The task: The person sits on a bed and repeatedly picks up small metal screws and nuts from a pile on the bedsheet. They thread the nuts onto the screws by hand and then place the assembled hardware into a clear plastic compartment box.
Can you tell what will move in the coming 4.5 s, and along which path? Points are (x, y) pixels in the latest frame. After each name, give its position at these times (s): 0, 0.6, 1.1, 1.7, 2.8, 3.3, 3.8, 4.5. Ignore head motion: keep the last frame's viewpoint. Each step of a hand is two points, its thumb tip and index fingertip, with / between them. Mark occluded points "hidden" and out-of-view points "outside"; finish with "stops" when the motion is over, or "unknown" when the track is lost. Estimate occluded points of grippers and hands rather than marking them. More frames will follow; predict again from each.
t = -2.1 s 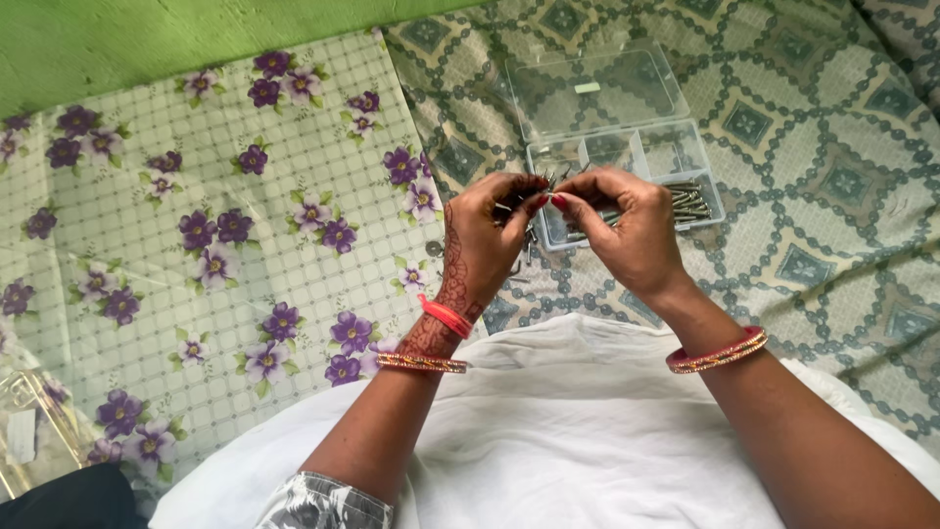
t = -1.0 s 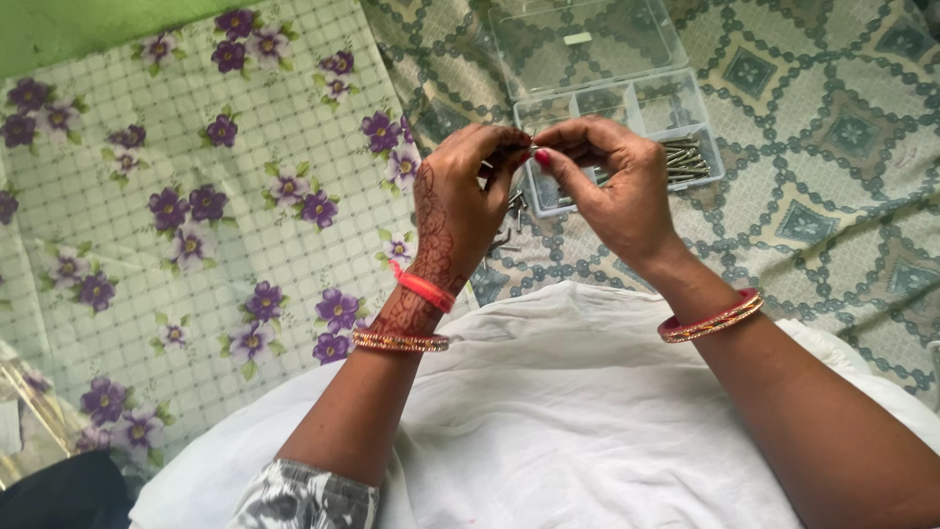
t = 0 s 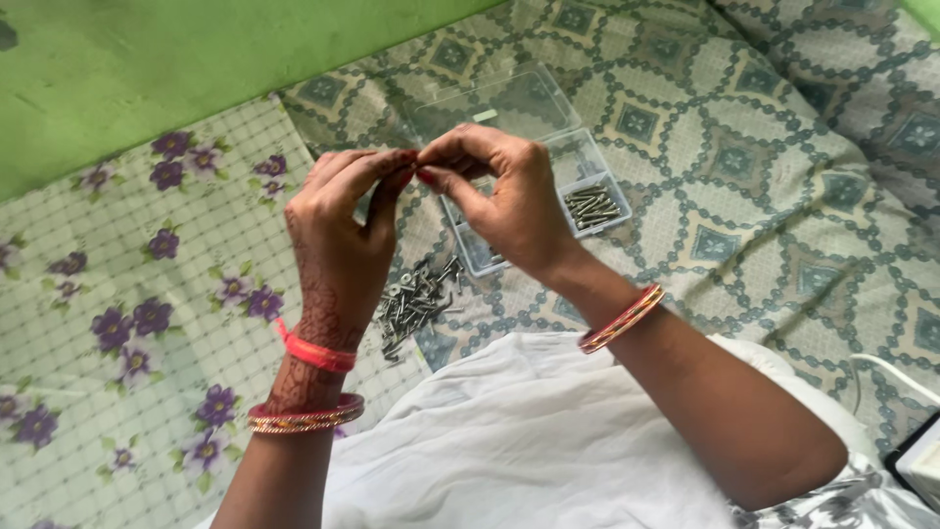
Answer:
small silver screw: (416, 165) (413, 173) (416, 179) (417, 175) (489, 197) hidden hidden hidden
left hand: (403, 171)/(402, 154) (409, 178)/(395, 176) (408, 185)/(407, 175) (410, 182)/(404, 170) (423, 236)/(409, 211) (425, 242)/(408, 220) (421, 257)/(408, 233) (409, 318)/(391, 279)
right hand: (424, 173)/(421, 163) (429, 171)/(425, 167) (428, 177)/(420, 167) (434, 175)/(428, 168) (494, 190)/(493, 180) (499, 194)/(497, 189) (491, 180)/(491, 169) (448, 279)/(441, 262)

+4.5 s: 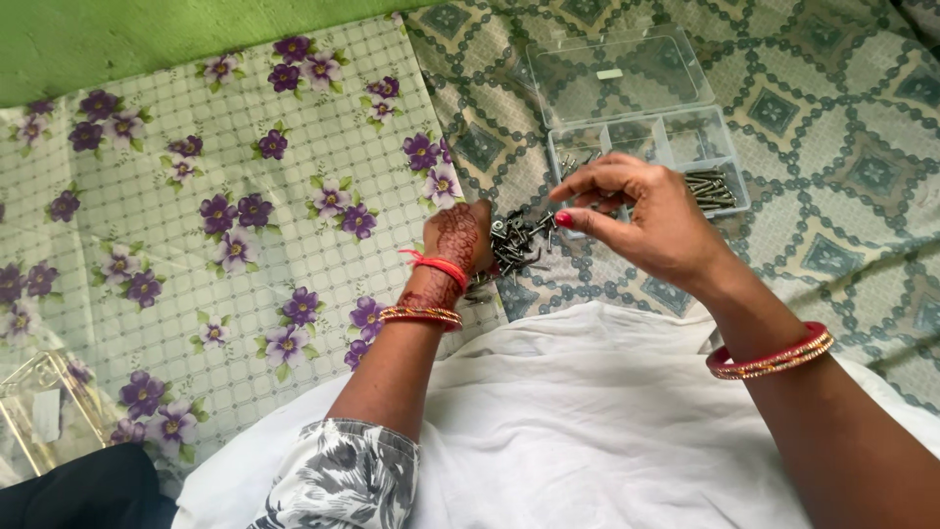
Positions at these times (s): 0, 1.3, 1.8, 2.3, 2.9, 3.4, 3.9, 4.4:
small silver screw: hidden (462, 212) (476, 206) (491, 200) (565, 143) (575, 135) (565, 139) (566, 132)
left hand: (490, 262)/(478, 222) (474, 224)/(472, 215) (470, 225)/(477, 220) (490, 208)/(488, 202) (561, 144)/(568, 139) (556, 137)/(566, 130) (555, 142)/(548, 135) (557, 130)/(557, 119)
right hand: (562, 222)/(555, 205) (563, 211)/(557, 196) (562, 215)/(556, 200) (564, 212)/(557, 197) (582, 156)/(574, 136) (590, 138)/(585, 127) (577, 140)/(581, 125) (577, 133)/(584, 135)

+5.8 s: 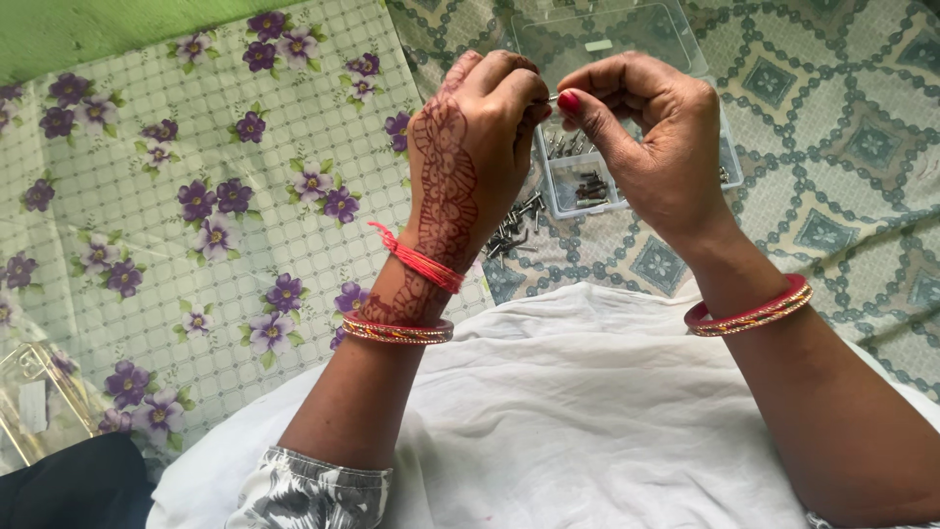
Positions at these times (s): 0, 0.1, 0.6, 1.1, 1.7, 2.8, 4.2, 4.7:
small silver screw: (552, 98) (554, 97) (549, 102) (526, 92) (538, 89) (572, 120) (570, 128) hidden
left hand: (546, 97)/(535, 95) (546, 98)/(530, 94) (550, 99)/(539, 95) (529, 89)/(518, 80) (533, 92)/(515, 94) (497, 140)/(496, 119) (484, 173)/(478, 155) (448, 181)/(460, 177)
right hand: (566, 99)/(564, 91) (568, 100)/(567, 98) (562, 98)/(563, 93) (542, 92)/(541, 92) (552, 96)/(547, 90) (578, 115)/(581, 110) (579, 123)/(577, 113) (583, 117)/(588, 109)

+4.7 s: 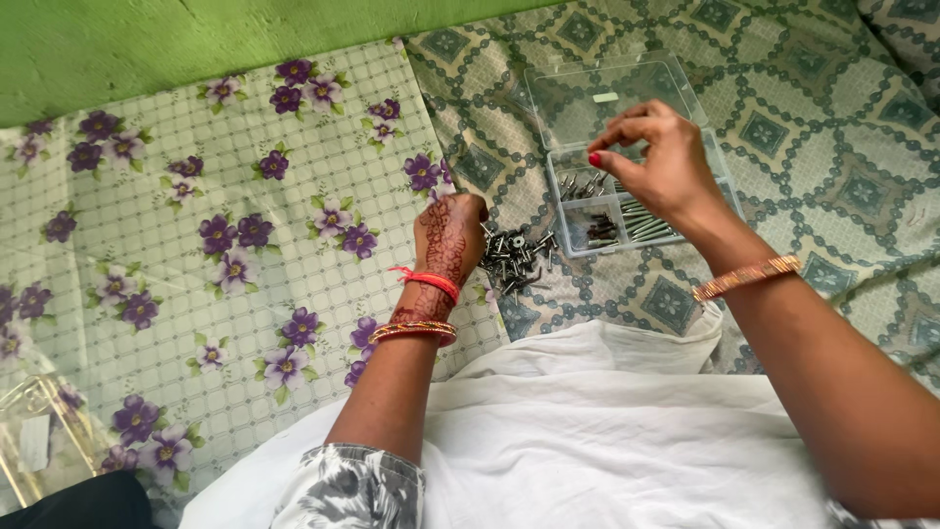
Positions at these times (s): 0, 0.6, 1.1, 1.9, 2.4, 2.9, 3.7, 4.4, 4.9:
left hand: (468, 217)/(480, 213) (472, 242)/(477, 235) (468, 243)/(465, 243) (575, 146)/(571, 127) (582, 153)/(582, 139) (574, 150)/(576, 141) stops
right hand: (597, 162)/(602, 155) (586, 217)/(579, 205) (592, 211)/(585, 202) (585, 174)/(577, 167) (598, 155)/(594, 152) (601, 151)/(595, 151) (596, 156)/(591, 155) (594, 159)/(591, 150) (597, 158)/(592, 157)

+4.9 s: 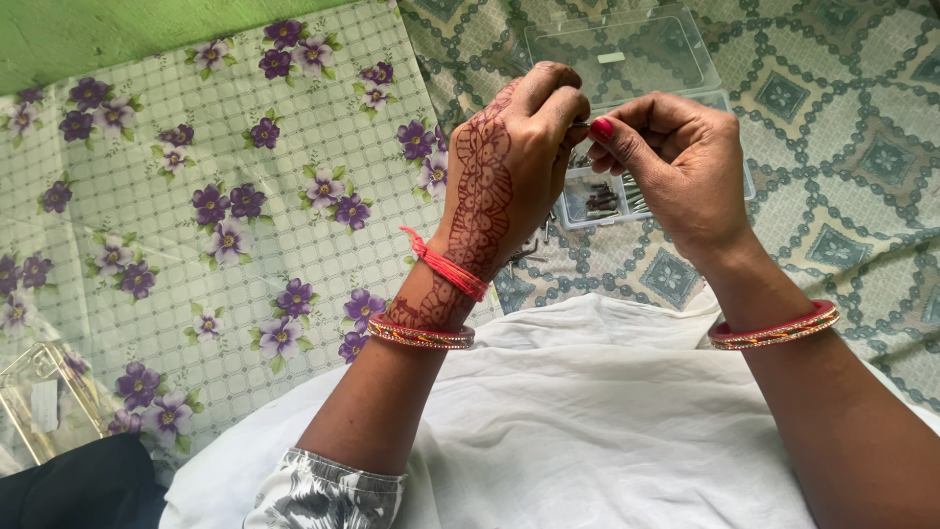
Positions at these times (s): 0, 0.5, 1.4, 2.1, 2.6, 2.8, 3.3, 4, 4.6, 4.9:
small silver screw: (586, 125) (583, 125) (618, 125) (595, 138) hidden hidden hidden hidden hidden hidden
left hand: (575, 121)/(572, 112) (567, 122)/(561, 114) (517, 176)/(508, 147) (495, 207)/(477, 178) (497, 205)/(472, 175) (478, 208)/(464, 191) (468, 229)/(454, 218) (488, 164)/(493, 158) (579, 102)/(585, 93) (573, 111)/(587, 92)
right hand: (602, 128)/(597, 128) (603, 124)/(597, 126) (625, 119)/(631, 113) (603, 133)/(606, 124) (600, 129)/(601, 116) (612, 99)/(614, 91) (613, 135)/(608, 134) (576, 156)/(571, 135) (615, 105)/(602, 108) (608, 112)/(604, 106)

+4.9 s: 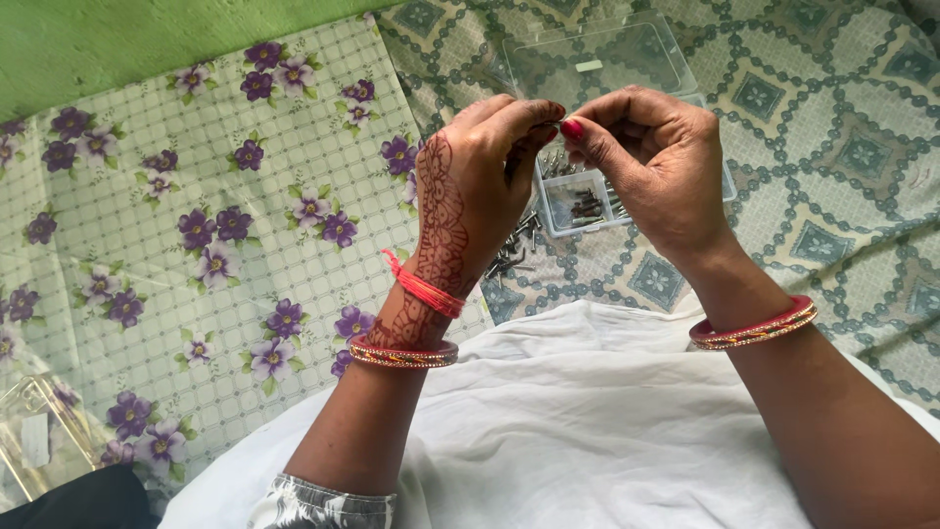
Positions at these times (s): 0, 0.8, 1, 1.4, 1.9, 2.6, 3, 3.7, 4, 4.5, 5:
small silver screw: (560, 125) (556, 126) (556, 124) (557, 127) (554, 129) (592, 129) (580, 144) hidden hidden hidden hidden
left hand: (540, 129)/(553, 109) (546, 126)/(545, 119) (547, 126)/(542, 122) (548, 124)/(543, 121) (551, 126)/(542, 125) (506, 149)/(499, 123) (502, 155)/(493, 139) (495, 166)/(488, 145) (476, 194)/(473, 185) (461, 231)/(469, 219) (476, 244)/(468, 231)
right hand: (575, 129)/(571, 122) (569, 124)/(568, 121) (571, 124)/(566, 118) (568, 131)/(568, 126) (570, 132)/(569, 120) (593, 119)/(596, 112) (587, 133)/(587, 130) (590, 138)/(590, 131) (580, 134)/(584, 122) (554, 214)/(553, 201) (542, 214)/(538, 202)

